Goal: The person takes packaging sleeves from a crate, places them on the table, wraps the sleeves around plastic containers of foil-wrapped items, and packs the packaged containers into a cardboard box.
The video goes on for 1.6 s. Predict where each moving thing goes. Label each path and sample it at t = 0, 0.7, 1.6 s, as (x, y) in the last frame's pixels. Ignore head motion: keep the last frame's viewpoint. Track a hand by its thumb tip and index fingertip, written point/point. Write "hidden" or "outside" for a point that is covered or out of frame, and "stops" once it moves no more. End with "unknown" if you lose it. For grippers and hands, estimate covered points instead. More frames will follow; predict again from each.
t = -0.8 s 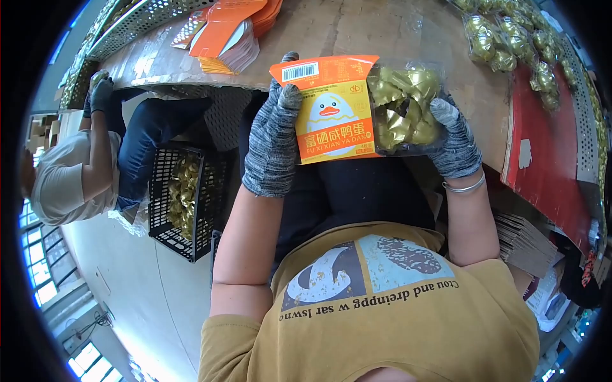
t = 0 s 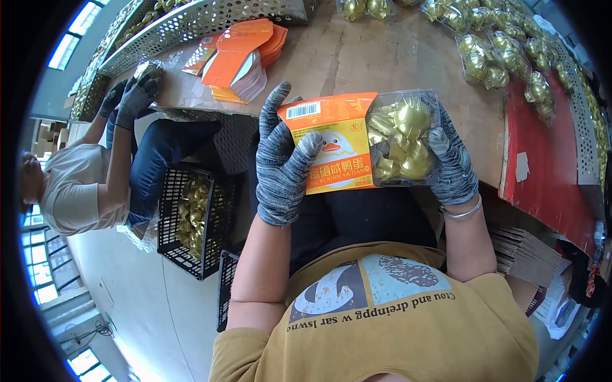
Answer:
orange duck-print packaging sleeve: (333, 145) (330, 157) (338, 166)
clear plastic container of gold foil-wrapped eggs: (402, 138) (399, 153) (398, 169)
right hand: (427, 134)/(415, 101) (435, 141)/(414, 111) (429, 169)/(403, 141)

